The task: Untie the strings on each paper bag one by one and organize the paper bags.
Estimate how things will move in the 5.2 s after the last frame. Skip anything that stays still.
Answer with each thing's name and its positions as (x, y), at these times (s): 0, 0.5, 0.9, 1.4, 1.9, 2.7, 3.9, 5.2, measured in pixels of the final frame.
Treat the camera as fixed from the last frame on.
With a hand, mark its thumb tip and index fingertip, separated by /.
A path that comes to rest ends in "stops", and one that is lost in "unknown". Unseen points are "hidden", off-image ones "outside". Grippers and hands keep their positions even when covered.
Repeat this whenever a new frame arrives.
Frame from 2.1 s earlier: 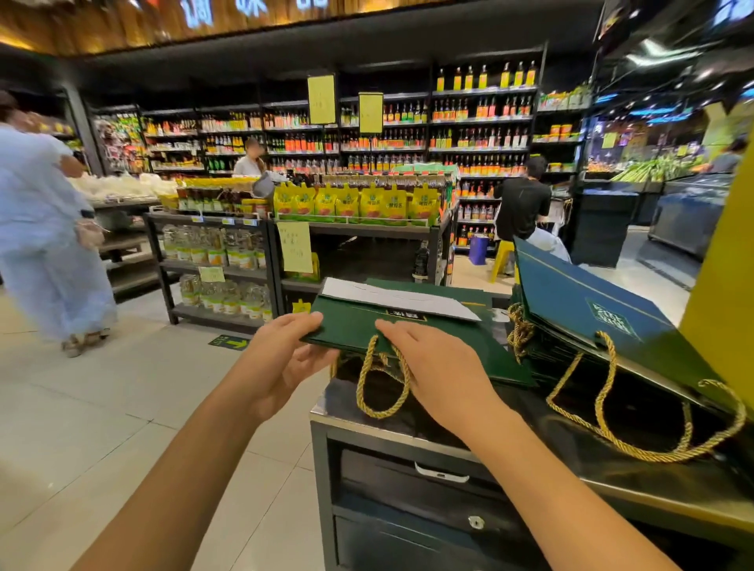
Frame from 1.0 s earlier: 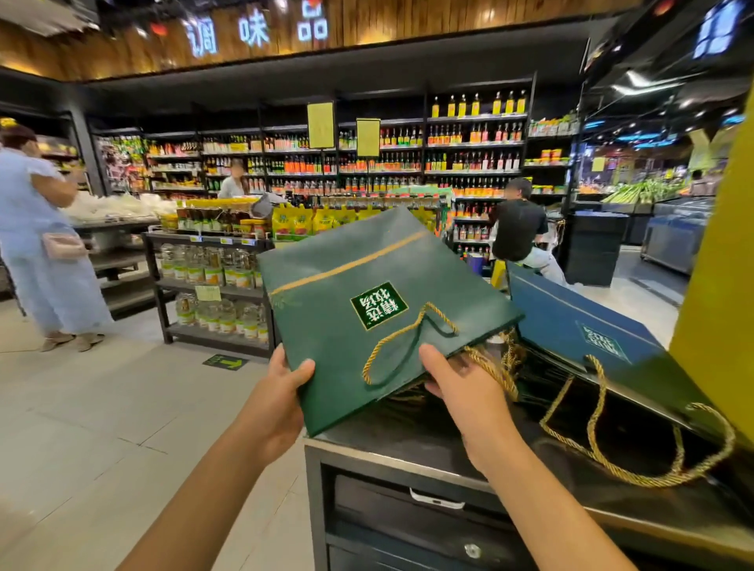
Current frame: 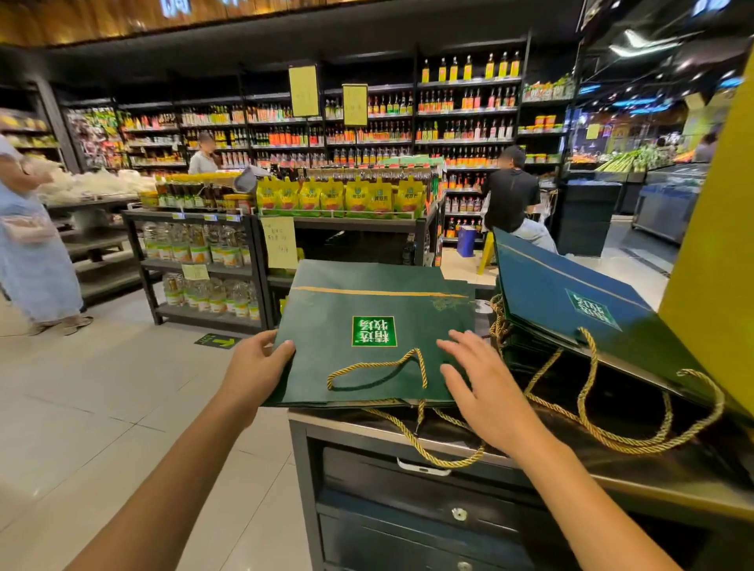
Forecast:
green paper bag with gold rope handles: (372, 333) (377, 338) (374, 339) (376, 342) (375, 341) (375, 344) (376, 337) (508, 229)
left hand: (293, 341)/(293, 333) (376, 359)/(390, 336) (419, 380)/(433, 374) (418, 347)/(427, 350) (342, 390)/(340, 380) (333, 341)/(339, 345) (309, 372)/(298, 336) (411, 238)/(407, 214)
right hand: (444, 365)/(436, 341) (446, 372)/(435, 346) (443, 372)/(435, 345) (445, 370)/(432, 346) (440, 374)/(431, 347) (441, 375)/(431, 347) (442, 380)/(459, 334) (612, 257)/(625, 229)

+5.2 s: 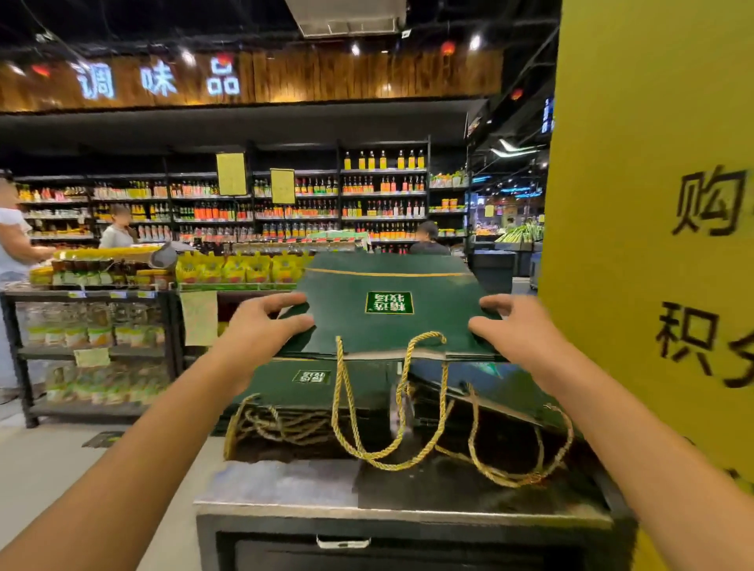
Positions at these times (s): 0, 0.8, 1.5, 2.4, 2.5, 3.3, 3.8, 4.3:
green paper bag with gold rope handles: (389, 304) (468, 358) (469, 369) (471, 368) (473, 361) stops
green paper bag with gold rope handles: (311, 378) (311, 378) (311, 378) (311, 378) (311, 378) (311, 378) (307, 378) (301, 401)
left hand: (314, 314)/(311, 293) (404, 350)/(403, 330) (470, 360)/(461, 337) (462, 357)/(448, 345) (449, 338)/(430, 336) (230, 377)/(217, 389) (220, 387)/(218, 384) (187, 431)/(194, 420)
right hand: (472, 320)/(481, 298) (544, 371)/(539, 366) (479, 358)/(490, 345) (478, 361)/(492, 358) (485, 356)/(494, 360) (322, 363)/(333, 361) (345, 387)/(372, 390) (371, 413)/(373, 405)

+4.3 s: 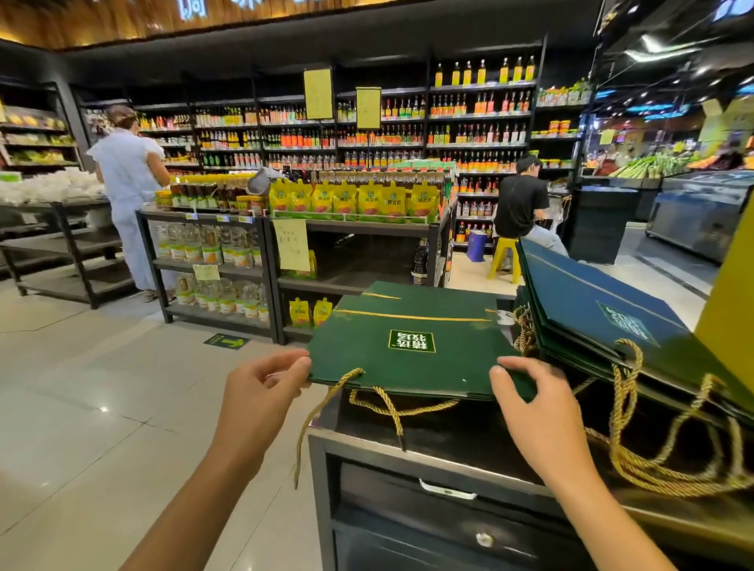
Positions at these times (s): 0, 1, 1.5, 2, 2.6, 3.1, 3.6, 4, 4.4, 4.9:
green paper bag with gold rope handles: (411, 343) (423, 350) (425, 350) (424, 347) (423, 346) (425, 344) (423, 349) (423, 358) (429, 365) (431, 367)
left hand: (303, 359)/(309, 349) (431, 478)/(431, 499) (463, 369)/(474, 373) (439, 353)/(445, 358) (492, 394)/(492, 380) (490, 389)/(487, 372) (458, 422)/(455, 386) (457, 429)/(448, 425) (456, 441)/(453, 435) (464, 422)/(457, 416)
right hand: (494, 369)/(495, 359) (504, 387)/(499, 386) (482, 420)/(478, 432) (519, 399)/(487, 389) (488, 406)/(472, 408) (491, 413)/(505, 400) (509, 401)/(496, 388) (498, 407)/(497, 398) (490, 426)/(496, 414) (496, 421)/(481, 419)

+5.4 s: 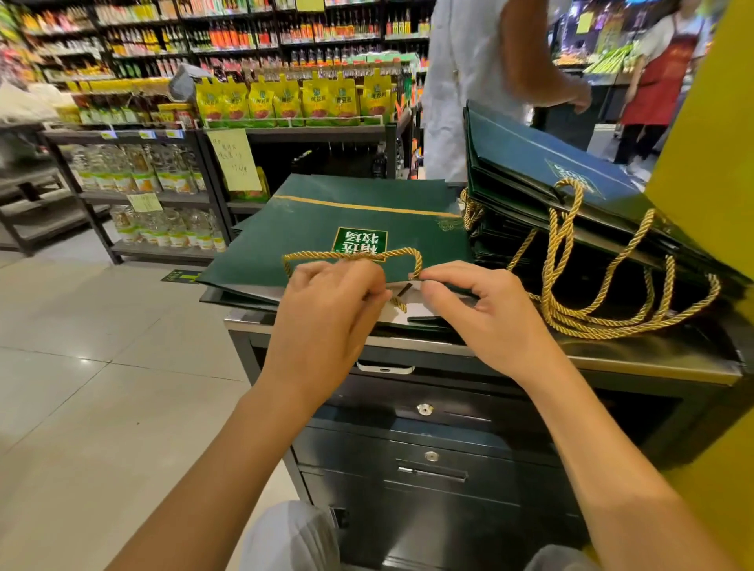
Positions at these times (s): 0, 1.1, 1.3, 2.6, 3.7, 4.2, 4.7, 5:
green paper bag with gold rope handles: (357, 241) (358, 241) (355, 240) (380, 25) (329, 275) (330, 276) (332, 277) (346, 284)
left hand: (386, 290)/(375, 291) (364, 305)/(352, 316) (249, 252)/(243, 251) (280, 229)/(300, 239) (222, 316)/(234, 288) (387, 334)/(392, 312) (410, 306)/(409, 313) (357, 246)/(366, 247)
right hand: (429, 287)/(413, 283) (429, 290)/(420, 281) (427, 292)/(419, 277) (432, 55)/(432, 116) (421, 291)/(402, 266) (430, 293)/(404, 267) stops

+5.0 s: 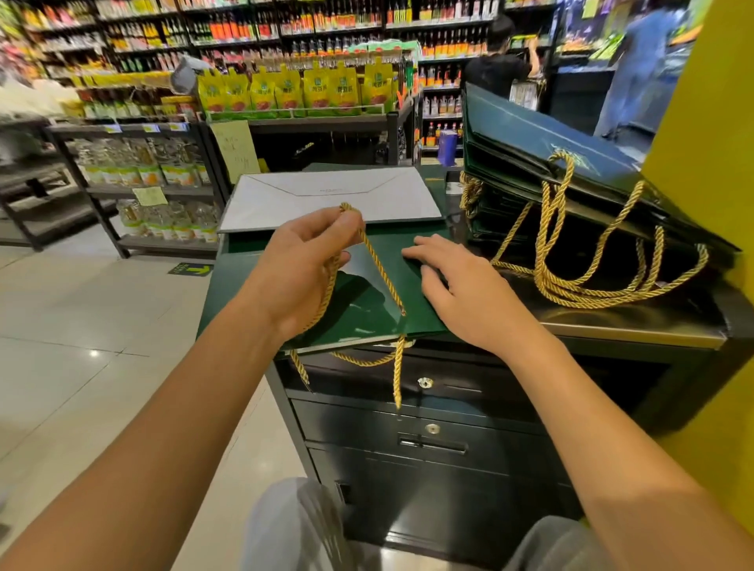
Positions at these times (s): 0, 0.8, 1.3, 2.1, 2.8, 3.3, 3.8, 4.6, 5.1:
green paper bag with gold rope handles: (348, 259) (336, 255) (332, 254) (330, 249) (298, 156) (333, 97) (275, 187) (328, 234) (328, 236)
left hand: (357, 220)/(365, 222) (273, 337)/(295, 319) (279, 317)/(288, 322) (232, 304)/(224, 293) (184, 211)/(232, 215) (283, 232)/(298, 212) (187, 245)/(185, 220) (293, 247)/(304, 232) (385, 275)/(388, 278)
right hand: (425, 268)/(404, 250) (423, 271)/(402, 251) (424, 270)/(403, 248) (426, 269)/(411, 251) (386, 213)/(343, 121) (390, 127)/(386, 119) (385, 269)/(375, 286) (404, 262)/(389, 236) (403, 262)/(389, 237)

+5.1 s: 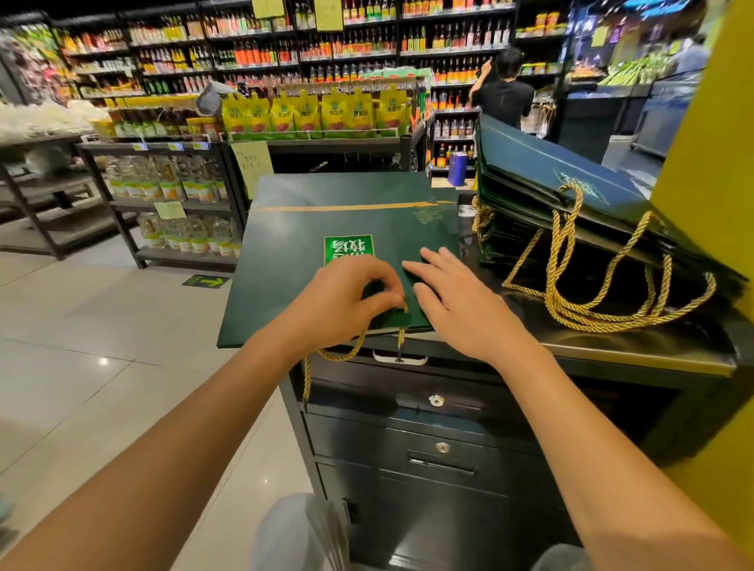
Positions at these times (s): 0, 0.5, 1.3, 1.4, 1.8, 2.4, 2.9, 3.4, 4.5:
green paper bag with gold rope handles: (348, 255) (349, 255) (345, 256) (345, 255) (346, 254) (347, 256) (302, 221) (359, 85) (572, 174)
left hand: (401, 294)/(403, 297) (337, 256)/(352, 258) (243, 255)/(268, 256) (236, 246)/(254, 252) (248, 271)/(263, 259) (273, 286)/(260, 252) (212, 258)/(198, 222) (247, 101)/(246, 78) (486, 154)/(481, 141)
right hand: (418, 282)/(405, 257) (417, 281)/(404, 257) (418, 282)/(404, 258) (417, 281)/(404, 257) (417, 282)/(405, 255) (426, 280)/(445, 243) (397, 225)/(416, 178) (477, 85)/(504, 81) (666, 193)/(662, 202)

